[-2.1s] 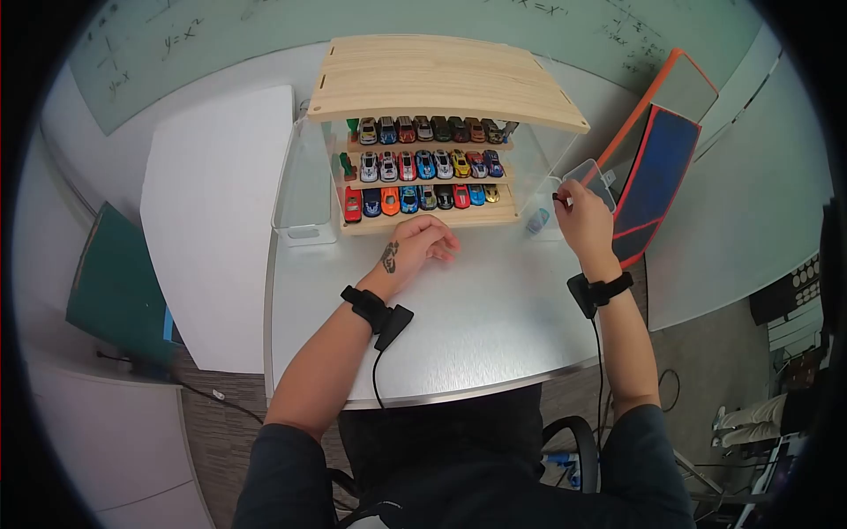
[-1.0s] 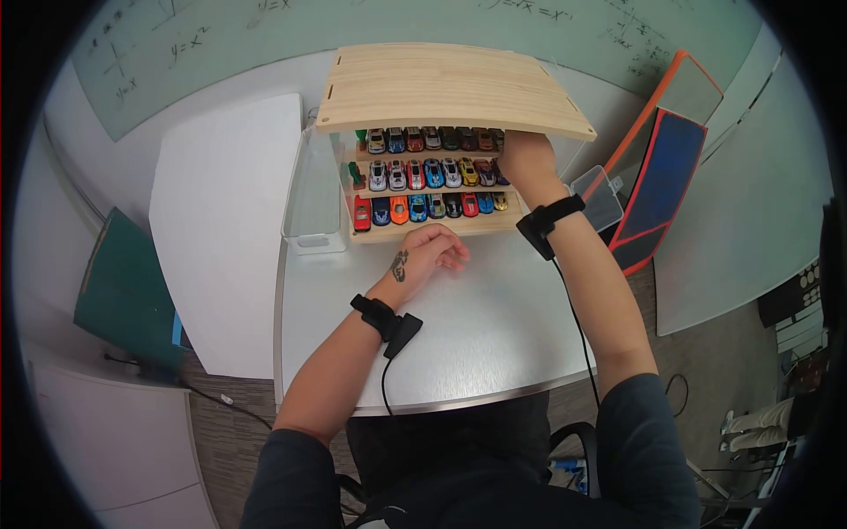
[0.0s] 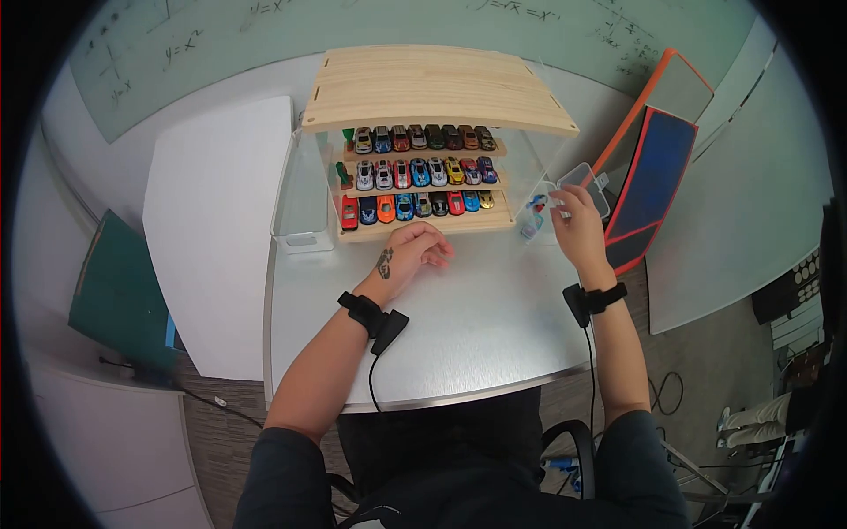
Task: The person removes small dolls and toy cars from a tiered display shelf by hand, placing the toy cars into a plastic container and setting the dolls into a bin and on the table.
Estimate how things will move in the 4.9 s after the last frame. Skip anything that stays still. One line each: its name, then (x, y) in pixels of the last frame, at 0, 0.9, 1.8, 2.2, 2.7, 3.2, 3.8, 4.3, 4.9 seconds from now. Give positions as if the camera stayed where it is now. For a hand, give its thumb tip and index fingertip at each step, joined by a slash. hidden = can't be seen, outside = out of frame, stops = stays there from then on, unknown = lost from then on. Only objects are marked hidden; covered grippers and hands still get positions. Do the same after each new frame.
small green toy tree: (348, 136) (348, 136) (348, 136) (348, 136) (446, 232) (549, 197) hidden hidden hidden
small orange figurine: hidden hidden hidden hidden hidden hidden hidden (356, 142) (545, 204)
left hand: (435, 234)/(441, 240) (424, 242)/(416, 249) stops
right hand: (560, 206)/(555, 199) (350, 171)/(352, 161) (485, 206)/(478, 200) (353, 147)/(365, 136) (456, 228)/(456, 216) (553, 202)/(551, 190) (374, 136)/(380, 133) (364, 142)/(367, 137) (555, 213)/(555, 188)

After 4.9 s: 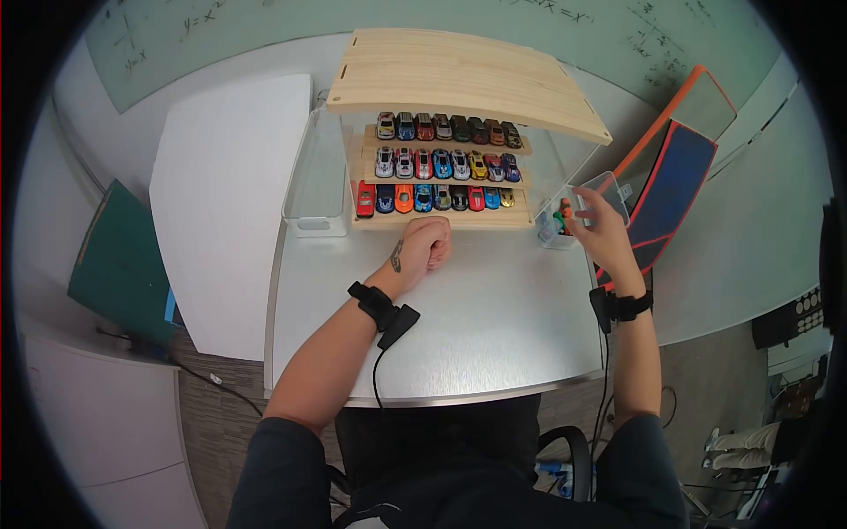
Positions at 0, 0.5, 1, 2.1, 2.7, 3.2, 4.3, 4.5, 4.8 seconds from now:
small orange figurine: (566, 209) hidden hidden hidden hidden (552, 197) stops
right hand: (576, 219)/(578, 194) (433, 158)/(426, 134) (396, 100)/(402, 95) (545, 243)/(536, 236) (487, 234)/(482, 236) (499, 225)/(495, 228) (501, 225)/(498, 198) (501, 225)/(497, 199) (506, 222)/(503, 211)

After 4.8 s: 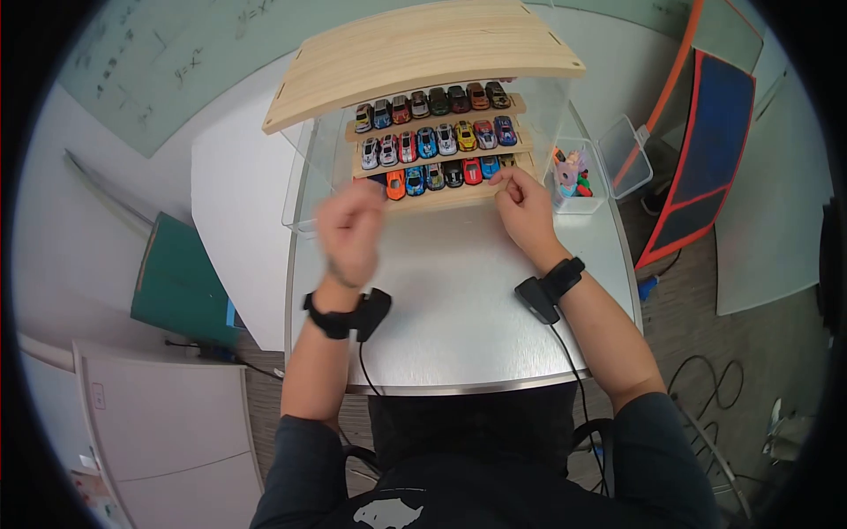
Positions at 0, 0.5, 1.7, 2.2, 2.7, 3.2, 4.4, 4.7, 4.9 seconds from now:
long clear plastic container: (312, 172) (318, 194) (448, 267) stops
red toy car: (359, 194) (359, 194) (359, 194) (361, 201) (358, 218) (385, 300) stops
left hand: (373, 205)/(371, 219) (301, 248)/(296, 237) (355, 261)/(349, 250) (356, 210)/(364, 187) (358, 240)/(364, 215) (376, 304)/(380, 287) (381, 215)/(392, 182) stops
right hand: (504, 193)/(498, 182) (500, 190)/(501, 191) (499, 216)/(490, 220) (497, 218)/(489, 220) (496, 216)/(486, 216) (496, 216)/(486, 217) stops

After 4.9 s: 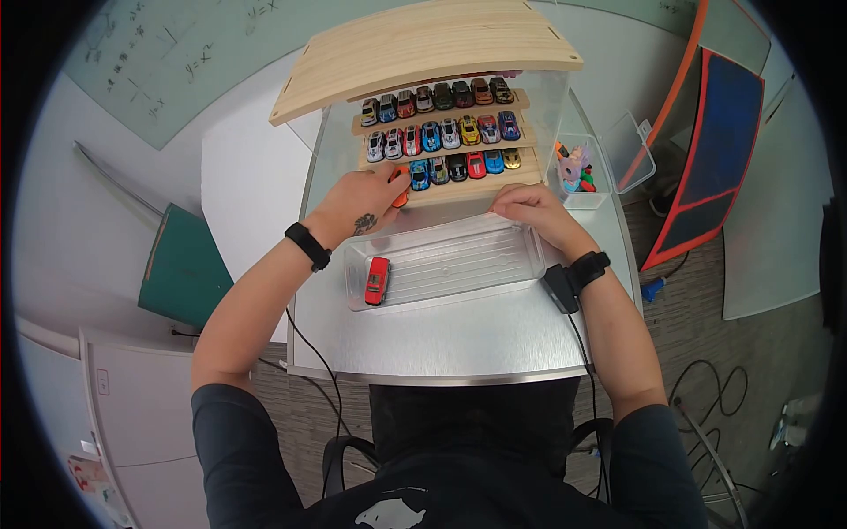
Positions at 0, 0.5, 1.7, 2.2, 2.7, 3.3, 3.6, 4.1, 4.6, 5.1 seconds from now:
orange toy car: (400, 189) (397, 182) (438, 276) stops
silver-white toy car: (376, 147) (376, 147) (376, 141) hidden hidden (455, 266) (461, 266) (470, 265) stops
white toy race car with pink markings: (393, 144) (393, 144) (393, 144) (393, 142) (392, 141) (443, 263) (495, 269) stops
blue and silver toy car: (388, 108) (388, 108) (388, 108) (388, 108) (388, 108) (388, 108) (388, 108) (388, 108) (434, 166) (492, 247)
left hand: (391, 206)/(401, 178) (376, 201)/(390, 189) (376, 179)/(385, 147) (378, 165)/(383, 149) (388, 166)/(395, 141) (449, 265)/(459, 253) (478, 275)/(486, 260) (381, 135)/(384, 99) (382, 127)/(387, 110) (488, 258)/(504, 229)

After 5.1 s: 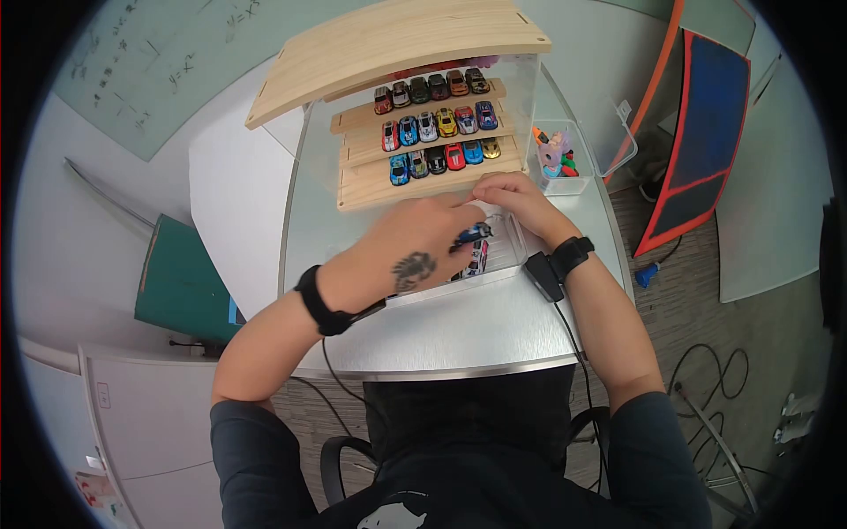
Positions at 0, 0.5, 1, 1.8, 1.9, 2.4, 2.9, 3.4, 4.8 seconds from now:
blue and silver toy car: (471, 235) (500, 249) stops
red and white toy car: (390, 135) (390, 135) (390, 145) (389, 163) (397, 204) (419, 283) stops
blue toy race car: (409, 131) (409, 131) (411, 129) (406, 124) (406, 124) (406, 124) (406, 124) (406, 124) (405, 202)
light blue toy car: (398, 169) (398, 169) (398, 169) (398, 169) (398, 169) (403, 180) (397, 199) (355, 203) hidden
grey toy car: (418, 164) (418, 164) (418, 164) (418, 164) (418, 164) (419, 166) (409, 188) (365, 195) (374, 254)
left hand: (467, 246)/(481, 217) (387, 138)/(386, 115) (405, 153)/(405, 128) (394, 169)/(397, 160) (400, 206)/(410, 195) (394, 183)/(416, 164) (389, 186)/(406, 172) (350, 209)/(351, 193) (383, 200)/(381, 193)

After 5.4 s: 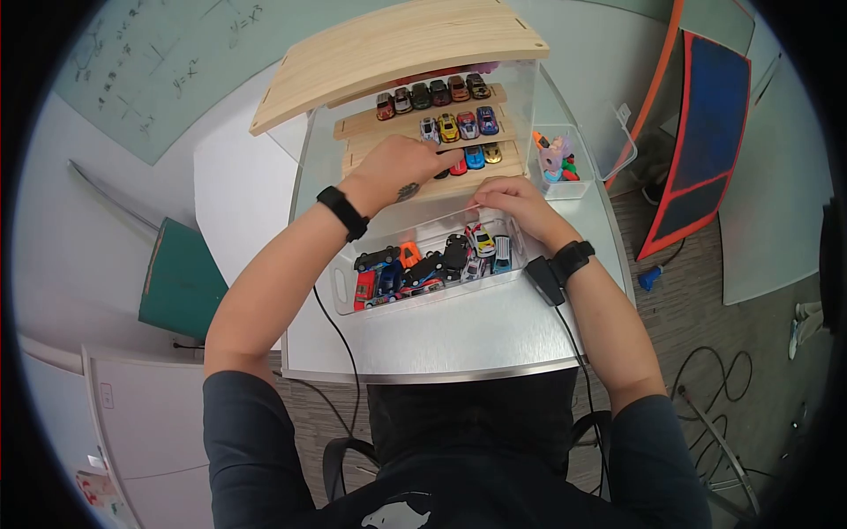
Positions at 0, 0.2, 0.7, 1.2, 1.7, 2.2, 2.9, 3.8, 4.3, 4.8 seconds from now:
black toy car: (442, 171) (435, 177) (416, 194) (398, 199) (416, 223) (438, 252) stops
red toy sports car: (458, 164) (457, 160) hidden hidden hidden (457, 239) stops
yellow toy car: (447, 127) (447, 127) (447, 127) (447, 127) (447, 127) (447, 127) (436, 124) (437, 221) (412, 260) (412, 260)
left hand: (423, 165)/(448, 150) (434, 165)/(462, 155) (396, 197)/(404, 179) (388, 211)/(393, 186) (381, 198)/(385, 185) (423, 150)/(428, 130) (437, 156)/(440, 130) (432, 233)/(441, 215) (395, 177)/(392, 158) (401, 119)/(407, 96)

